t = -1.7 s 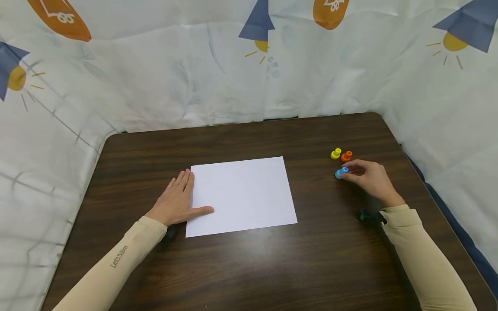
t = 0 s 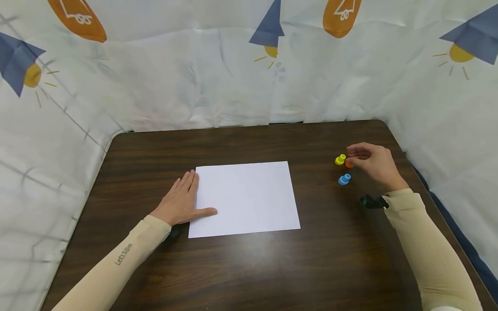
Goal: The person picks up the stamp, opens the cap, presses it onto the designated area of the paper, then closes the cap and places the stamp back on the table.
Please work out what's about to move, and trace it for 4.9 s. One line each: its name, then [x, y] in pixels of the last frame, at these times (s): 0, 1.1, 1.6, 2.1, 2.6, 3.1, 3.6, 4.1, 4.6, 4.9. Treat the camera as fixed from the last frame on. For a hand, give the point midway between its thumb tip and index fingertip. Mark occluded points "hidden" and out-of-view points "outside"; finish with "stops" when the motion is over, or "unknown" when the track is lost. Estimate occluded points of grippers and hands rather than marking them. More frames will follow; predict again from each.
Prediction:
yellow stamp: [341, 159] [338, 160] [336, 161] [334, 162] [333, 163] [336, 161] [338, 158] [337, 154] [329, 153] [324, 150]
yellow stamp cap: [338, 163] [336, 163] [334, 165] [331, 166] [331, 167] [333, 166] [335, 162] [335, 158] [326, 156] [320, 155]
right hand: [343, 155] [334, 156] [330, 159] [327, 161] [327, 163] [330, 161] [332, 158] [328, 155] [321, 152] [316, 149]

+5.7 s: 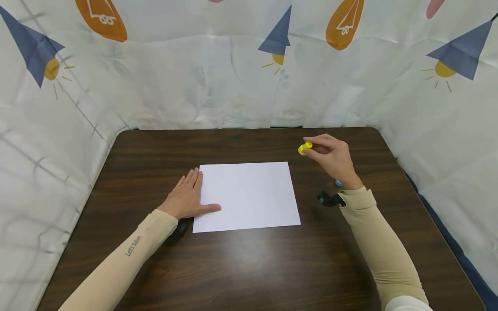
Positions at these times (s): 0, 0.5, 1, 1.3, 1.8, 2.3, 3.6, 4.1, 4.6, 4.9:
yellow stamp: [306, 147] [291, 148] [277, 146] [272, 143] [265, 141] [267, 142] [259, 145] [255, 149] [250, 152] [247, 155]
yellow stamp cap: [302, 151] [287, 152] [273, 150] [268, 147] [261, 145] [263, 145] [255, 150] [250, 153] [246, 157] [242, 159]
right hand: [299, 145] [285, 147] [272, 144] [266, 142] [259, 140] [261, 140] [253, 144] [249, 147] [244, 150] [241, 154]

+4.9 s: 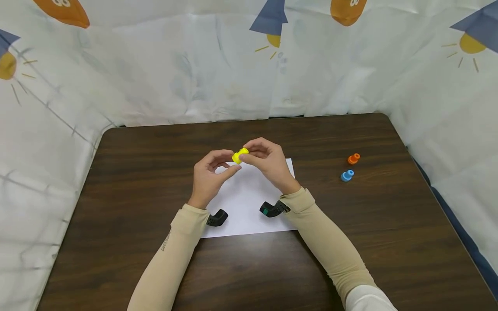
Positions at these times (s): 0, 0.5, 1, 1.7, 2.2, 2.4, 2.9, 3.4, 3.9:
yellow stamp: [241, 154] [240, 154] [237, 153] [229, 149] [230, 144] [231, 144] [235, 148] [236, 154] [238, 157]
yellow stamp cap: [237, 159] [235, 159] [231, 157] [223, 154] [218, 151] [214, 150] [212, 149] stops
left hand: [228, 161] [227, 161] [223, 160] [215, 157] [209, 153] [205, 151] [203, 150] stops
right hand: [235, 153] [233, 153] [229, 151] [221, 148] [222, 143] [223, 142] [227, 147] [228, 155] [230, 158]

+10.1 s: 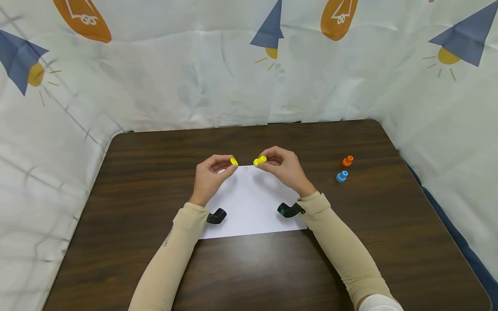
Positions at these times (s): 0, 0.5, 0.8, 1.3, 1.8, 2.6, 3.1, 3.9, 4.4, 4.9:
yellow stamp: [260, 161] [265, 161] [265, 161] [264, 162] [264, 163] [262, 165] [263, 164] [287, 159] [315, 157] [341, 156]
yellow stamp cap: [234, 162] [251, 168] [256, 167] [258, 167] [258, 167] [257, 169] [258, 168] [282, 164] [309, 161] [336, 159]
left hand: [226, 163] [244, 168] [248, 168] [250, 168] [250, 169] [250, 170] [251, 170] [224, 171] [207, 180] [203, 191]
right hand: [251, 162] [257, 162] [257, 163] [257, 163] [256, 164] [254, 166] [255, 166] [280, 159] [308, 157] [336, 155]

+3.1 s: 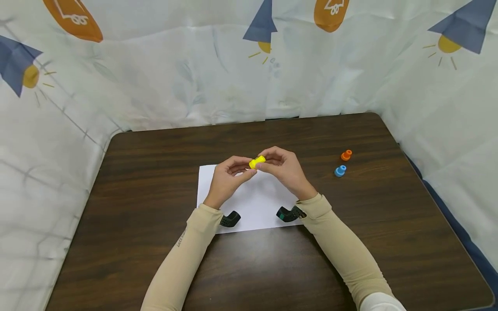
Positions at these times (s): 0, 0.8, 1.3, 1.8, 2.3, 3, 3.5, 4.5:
yellow stamp: [258, 161] [282, 155] [310, 153] [337, 151] [355, 153] [357, 160] [354, 166] [350, 170]
yellow stamp cap: [253, 165] [277, 160] [305, 156] [332, 154] [350, 155] [353, 163] [350, 168] [348, 174]
left hand: [246, 167] [220, 168] [203, 178] [200, 188] [200, 193] unknown
right hand: [250, 163] [275, 155] [304, 152] [332, 150] [351, 151] [353, 159] [349, 166] [344, 170]

